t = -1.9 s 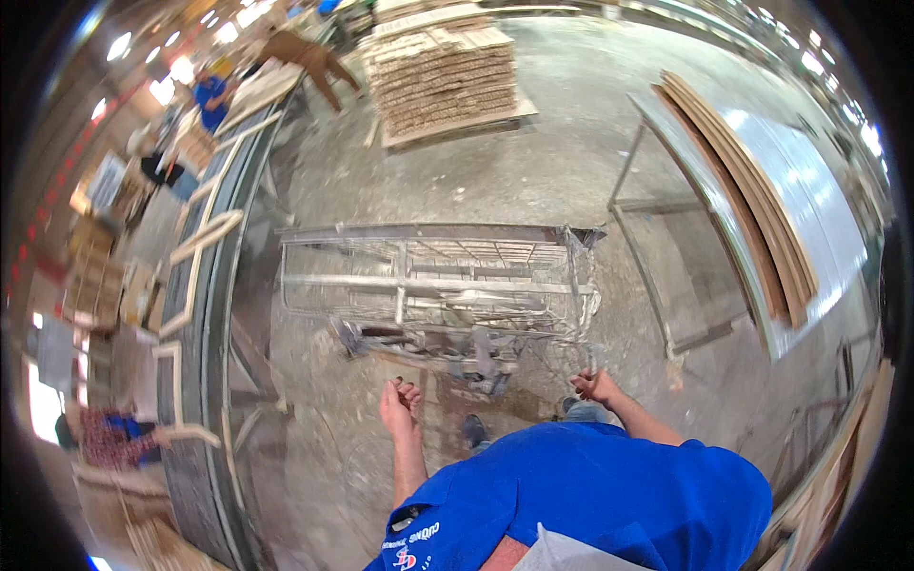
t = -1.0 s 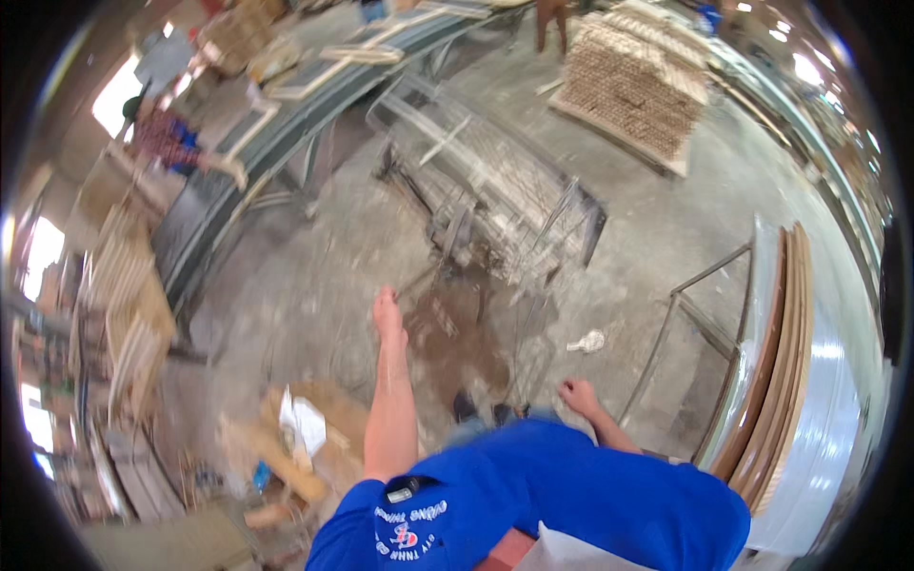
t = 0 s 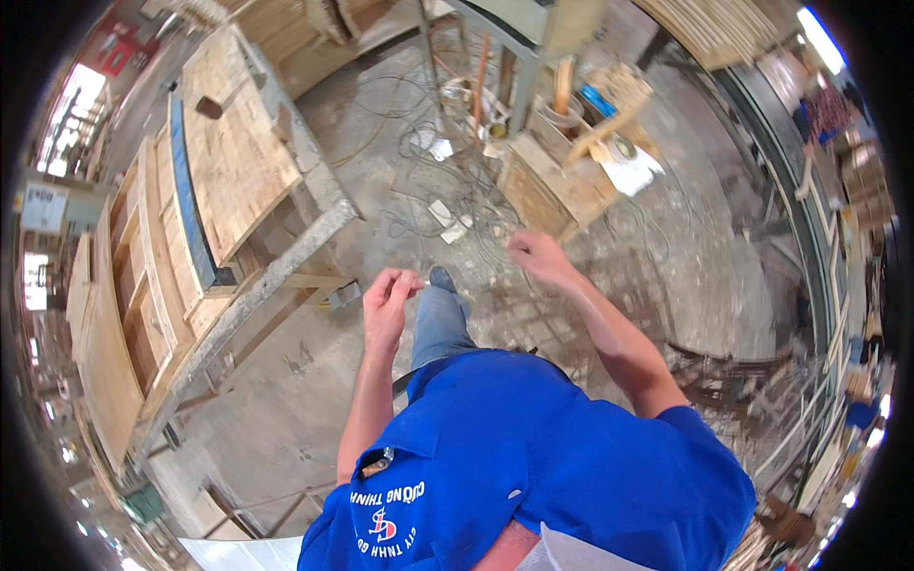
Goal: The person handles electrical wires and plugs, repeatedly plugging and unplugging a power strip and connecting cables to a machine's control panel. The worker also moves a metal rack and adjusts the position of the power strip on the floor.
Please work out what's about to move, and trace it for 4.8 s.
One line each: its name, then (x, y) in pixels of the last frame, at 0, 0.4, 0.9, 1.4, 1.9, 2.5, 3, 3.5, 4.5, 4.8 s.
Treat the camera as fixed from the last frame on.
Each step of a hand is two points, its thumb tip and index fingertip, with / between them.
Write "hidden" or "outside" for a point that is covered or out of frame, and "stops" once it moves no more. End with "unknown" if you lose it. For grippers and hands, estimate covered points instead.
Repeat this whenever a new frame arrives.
grey metal electrical cabinet door: (511, 14) (511, 14) (511, 14) (511, 14) (511, 14) (393, 5) (326, 22) stops
left hand: (407, 274)/(415, 279) (371, 192)/(374, 188) (318, 94)/(323, 97) (286, 8)/(288, 10) outside outside outside outside outside outside
right hand: (513, 253)/(512, 248) (417, 165)/(419, 161) (419, 122)/(426, 122) (350, 68)/(353, 69) (360, 19)/(365, 20) (367, 42)/(386, 47) (333, 85)/(357, 88) outside outside outside

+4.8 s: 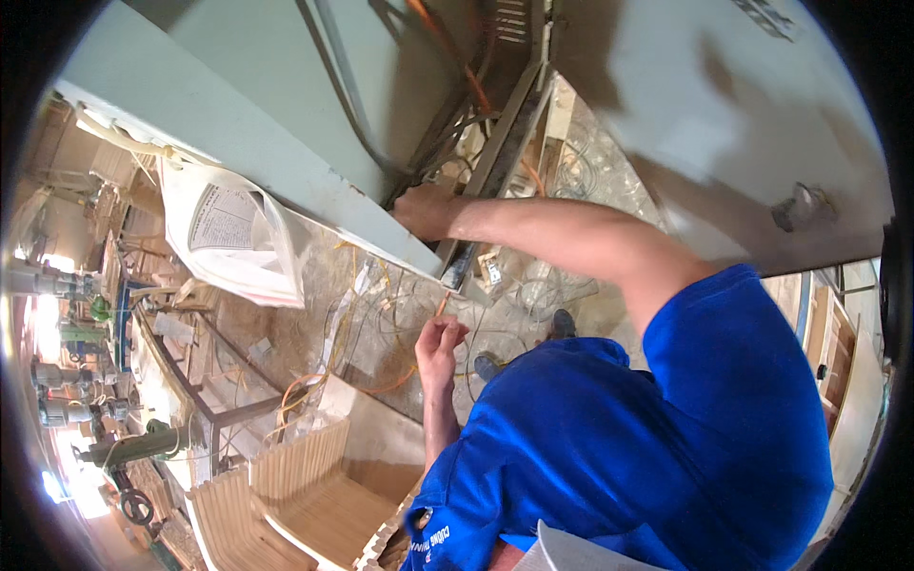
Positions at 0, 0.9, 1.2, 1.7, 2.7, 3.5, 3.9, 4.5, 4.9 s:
grey metal electrical cabinet door: (728, 128) (709, 99) (708, 20) outside (725, 144) (745, 173) (732, 155) (703, 73) (703, 73)
black plug with dark cable: (400, 204) (418, 202) (418, 202) (418, 202) (418, 202) (418, 202) (418, 202) (394, 203) (397, 202)
left hand: (451, 325)/(454, 323) (500, 323)/(501, 320) (516, 314)/(516, 309) (521, 327)/(524, 314) (512, 317)/(512, 306) (503, 338)/(497, 327) (494, 339)/(489, 328) (491, 341)/(487, 332) (475, 330)/(471, 323)
right hand: (403, 228)/(406, 225) (676, 265)/(649, 259) (660, 263)/(625, 266) (543, 287)/(524, 290) (565, 259)/(561, 261) (600, 77)/(635, 56) (611, 84)/(650, 66) (411, 215)/(408, 212) (409, 218)/(407, 213)

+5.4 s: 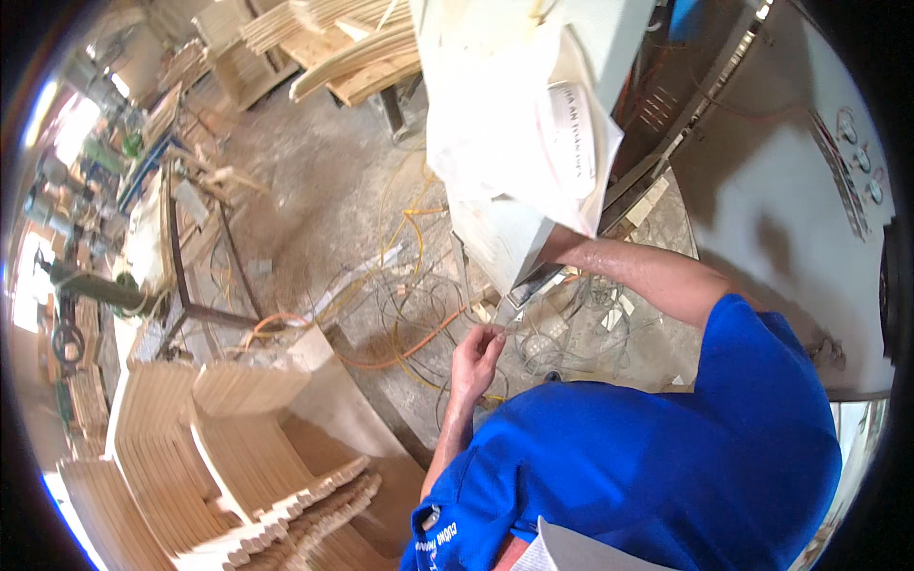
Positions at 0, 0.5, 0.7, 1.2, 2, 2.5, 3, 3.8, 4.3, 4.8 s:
black plug with dark cable: (510, 204) (512, 205) (532, 215) (532, 215) (555, 219) (493, 205) (533, 223) hidden hidden hidden
left hand: (498, 339)/(497, 334) (521, 347)/(522, 345) (542, 346)/(543, 340) (566, 289)/(563, 283) (557, 338)/(555, 329) (517, 364)/(514, 355) (503, 377)/(502, 371) (521, 312)/(498, 302) stops
right hand: (496, 234)/(489, 220) (509, 238)/(509, 226) (541, 272)/(547, 254) (636, 315)/(625, 320) (570, 234)/(566, 226) (497, 223)/(496, 223) (567, 265)/(565, 259) (513, 300)/(513, 299) stops

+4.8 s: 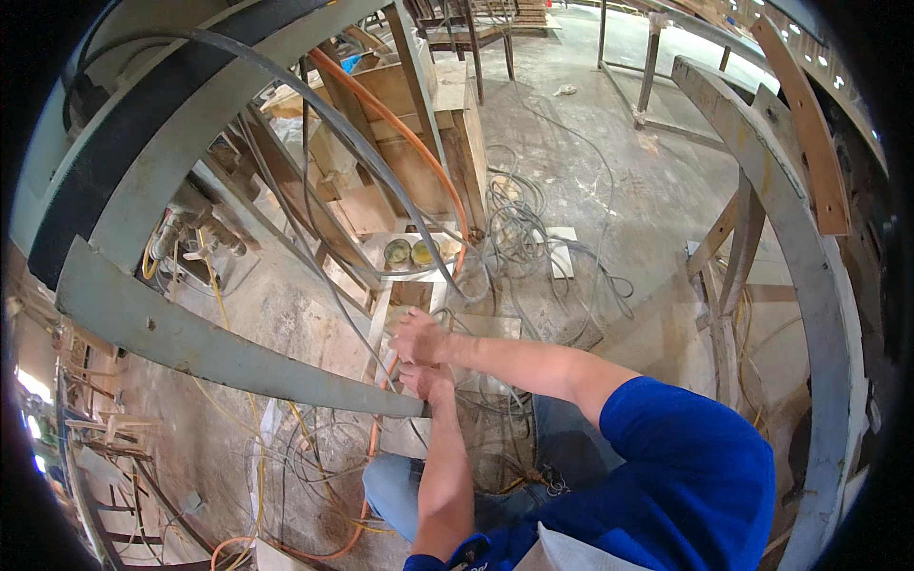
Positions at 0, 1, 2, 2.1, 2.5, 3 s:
black plug with dark cable: hidden hidden hidden (68, 109) (65, 148) (71, 170)
small white power strip: (416, 363) (415, 363) (394, 346) stops
left hand: (438, 358)/(402, 361) (443, 358)/(407, 369) (341, 565)/(333, 513) outside/(263, 509) (253, 559)/(250, 501) (232, 493)/(233, 450)
right hand: (407, 356)/(404, 349) (409, 345)/(408, 341) (76, 118)/(88, 126) (79, 158)/(97, 161) (75, 210)/(91, 214) (93, 218)/(105, 212)

